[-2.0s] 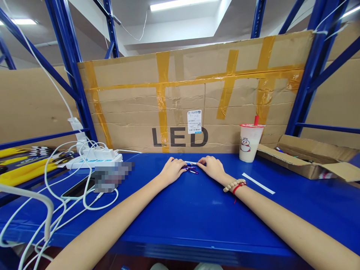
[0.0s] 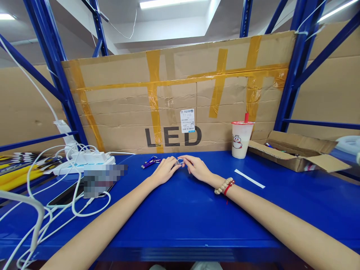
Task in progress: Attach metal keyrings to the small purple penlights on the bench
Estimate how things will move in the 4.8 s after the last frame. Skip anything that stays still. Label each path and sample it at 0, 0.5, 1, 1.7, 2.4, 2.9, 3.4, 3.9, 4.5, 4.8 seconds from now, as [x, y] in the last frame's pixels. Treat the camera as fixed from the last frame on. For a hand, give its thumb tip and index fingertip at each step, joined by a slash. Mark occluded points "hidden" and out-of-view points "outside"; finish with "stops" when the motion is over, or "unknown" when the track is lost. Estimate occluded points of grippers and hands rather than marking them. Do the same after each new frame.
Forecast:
left hand: [181, 164]/[180, 167] [177, 161]/[179, 162] [175, 159]/[179, 161] [178, 161]/[179, 165] [180, 162]/[180, 164] [180, 164]/[178, 162] [180, 164]/[177, 167] [181, 164]/[177, 166] [182, 166]/[178, 166] [183, 167]/[178, 167]
right hand: [184, 159]/[177, 158] [185, 159]/[178, 156] [184, 160]/[179, 157] [181, 167]/[181, 167] [184, 159]/[181, 158] [184, 159]/[180, 157] [184, 159]/[180, 159] [184, 159]/[181, 160] [184, 159]/[181, 159] [186, 158]/[184, 159]

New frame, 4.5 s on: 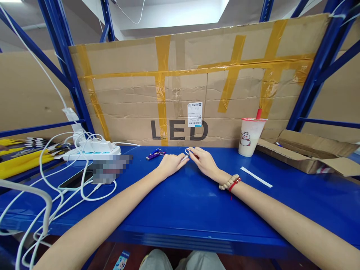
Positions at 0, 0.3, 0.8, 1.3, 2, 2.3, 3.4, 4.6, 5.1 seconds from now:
metal keyring: [187, 150] [189, 148] [205, 154] hidden hidden hidden hidden hidden hidden
left hand: [187, 159]/[183, 159] [188, 160]/[183, 161] [187, 160]/[182, 160] [186, 159]/[183, 158] [186, 157]/[184, 156] [186, 158]/[183, 156] [187, 162]/[184, 160] [183, 159]/[182, 158] [178, 160]/[177, 159]
right hand: [190, 153]/[187, 153] [192, 152]/[190, 153] [205, 155]/[205, 156] [185, 153]/[185, 157] [186, 153]/[185, 155] [186, 153]/[186, 156] [193, 158]/[192, 160] [193, 159]/[187, 157] [193, 159]/[198, 156]

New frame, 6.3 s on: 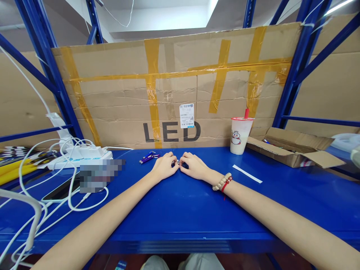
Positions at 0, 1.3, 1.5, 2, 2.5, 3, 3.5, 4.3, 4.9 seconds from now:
silver penlight: [176, 161] [177, 159] [176, 159] [176, 158] [174, 159] [170, 157] [177, 158] stops
left hand: [176, 162]/[176, 165] [176, 163]/[179, 162] [175, 163]/[178, 162] [176, 163]/[179, 161] [174, 161]/[174, 160] [162, 157]/[162, 157] [176, 162]/[179, 159] [166, 158]/[162, 154] [163, 159]/[161, 156]
right hand: [181, 166]/[181, 167] [183, 164]/[182, 163] [184, 163]/[184, 161] stops

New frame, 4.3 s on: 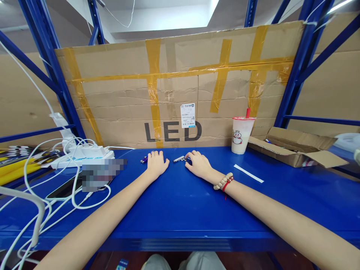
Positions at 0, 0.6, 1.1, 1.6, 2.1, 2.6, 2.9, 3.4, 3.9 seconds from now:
small purple penlight: hidden hidden [166, 158] [167, 156] [180, 156] [181, 157] [177, 153] [178, 158] [177, 155]
left hand: [167, 157]/[163, 154] [164, 158]/[162, 155] [165, 158]/[163, 157] [167, 154]/[168, 156] [179, 157]/[183, 156] [182, 158]/[181, 157] [180, 155]/[177, 153] [176, 154]/[173, 158] [176, 155]/[175, 158]
right hand: [187, 162]/[186, 159] [187, 162]/[186, 159] [187, 162]/[186, 160] [187, 162]/[186, 159] [179, 163]/[179, 159] [180, 160]/[180, 159] [180, 158]/[181, 160] [178, 162]/[178, 159] [180, 160]/[177, 152]

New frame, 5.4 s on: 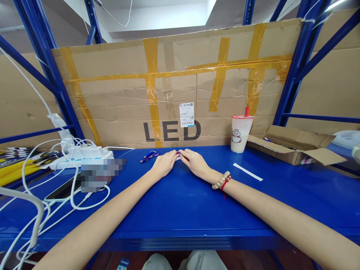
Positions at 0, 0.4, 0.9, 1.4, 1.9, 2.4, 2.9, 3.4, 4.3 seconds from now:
left hand: [178, 155]/[176, 158] [178, 156]/[176, 157] [179, 158]/[177, 158] [181, 160]/[176, 162] stops
right hand: [181, 156]/[178, 156] [182, 153]/[179, 154] [182, 153]/[178, 153] [182, 153]/[177, 153] [186, 152]/[182, 154] [190, 155]/[191, 162] [190, 157]/[192, 158] [188, 155]/[190, 157] [181, 156]/[184, 164]

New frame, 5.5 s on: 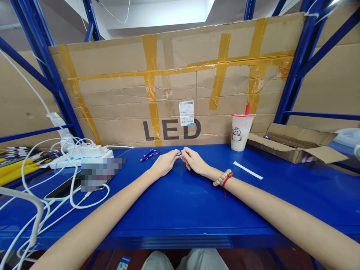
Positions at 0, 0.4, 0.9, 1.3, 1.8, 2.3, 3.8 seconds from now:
right hand: [182, 151]/[185, 158] [183, 150]/[185, 157] [184, 153]/[185, 156] [184, 157]/[186, 159] [185, 157]/[185, 159] [188, 156]/[184, 156] [186, 161]/[183, 160]

